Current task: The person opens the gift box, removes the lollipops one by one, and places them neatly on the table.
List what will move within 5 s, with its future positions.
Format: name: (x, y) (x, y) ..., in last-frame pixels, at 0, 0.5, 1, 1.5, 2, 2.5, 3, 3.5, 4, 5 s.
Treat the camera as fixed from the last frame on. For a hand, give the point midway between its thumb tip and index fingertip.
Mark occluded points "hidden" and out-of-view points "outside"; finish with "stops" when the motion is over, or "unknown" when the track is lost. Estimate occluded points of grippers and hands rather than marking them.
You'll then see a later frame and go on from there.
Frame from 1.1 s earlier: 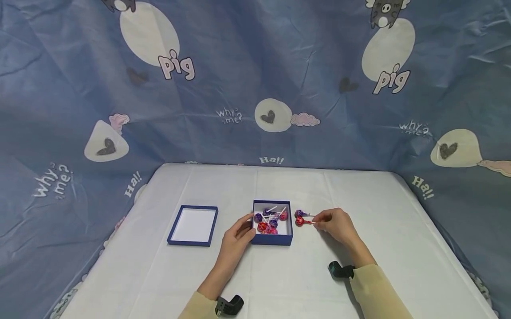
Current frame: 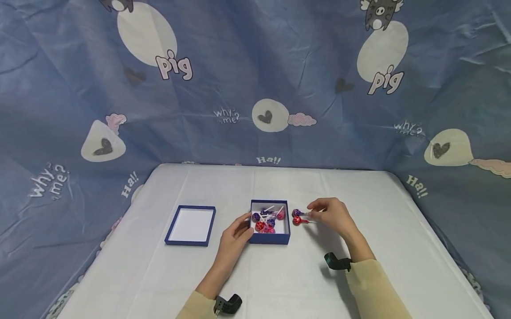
pink lollipop: (270, 230) (270, 230) (270, 230) (270, 230) (270, 230) (270, 230) (270, 230) (268, 230) (269, 228) (278, 217)
right hand: (304, 212) (295, 209) (286, 208) (272, 209) (260, 212) (254, 215) (254, 215) (258, 215) (268, 216) (283, 207)

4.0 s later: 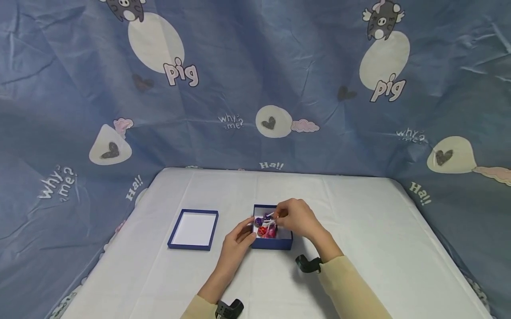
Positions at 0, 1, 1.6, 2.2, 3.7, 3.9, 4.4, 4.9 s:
pink lollipop: (271, 232) (280, 222) (290, 220) (301, 221) (300, 234) stops
right hand: (271, 220) (286, 212) (297, 210) (307, 214) (311, 233) (311, 235) stops

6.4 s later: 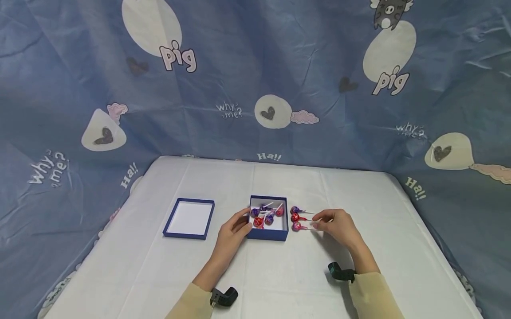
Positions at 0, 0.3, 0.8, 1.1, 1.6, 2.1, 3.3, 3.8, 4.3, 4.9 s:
right hand: (309, 223) (306, 217) (297, 212) (289, 209) (275, 204) (265, 206) (261, 207) (259, 202) (255, 199) (255, 203)

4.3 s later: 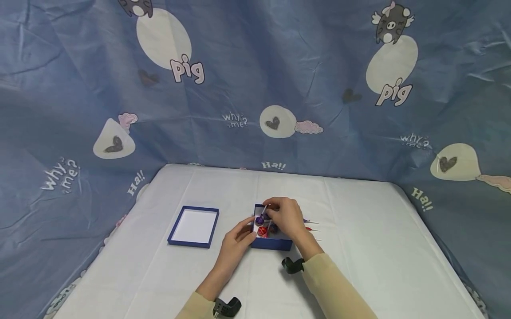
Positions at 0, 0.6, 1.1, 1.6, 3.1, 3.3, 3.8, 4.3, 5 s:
purple lollipop: (260, 221) (262, 221) (264, 215) (267, 212) (296, 206) (298, 205) (301, 206) stops
right hand: (259, 207) (260, 211) (264, 206) (271, 206) (304, 201) (305, 200) (307, 202) (307, 206) (309, 212)

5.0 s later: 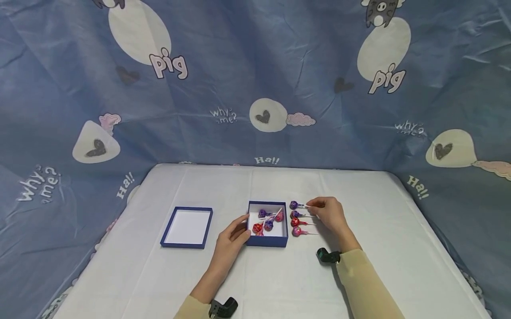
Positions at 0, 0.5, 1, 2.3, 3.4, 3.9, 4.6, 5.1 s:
right hand: (303, 207) (304, 208) (304, 209) (308, 202) (277, 206) (262, 211) (255, 217) (254, 218)

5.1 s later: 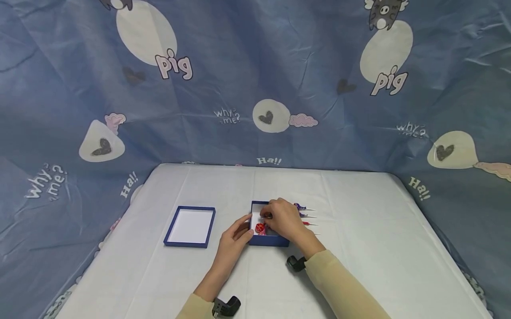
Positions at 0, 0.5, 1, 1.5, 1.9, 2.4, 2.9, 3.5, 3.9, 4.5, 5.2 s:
pink lollipop: hidden hidden hidden hidden hidden (275, 216) (274, 211) (283, 209) (294, 213) (301, 225) (300, 239)
right hand: (257, 217) (256, 218) (257, 218) (262, 212) (266, 209) (270, 207) (274, 202) (286, 198) (298, 202) (307, 214) (307, 228)

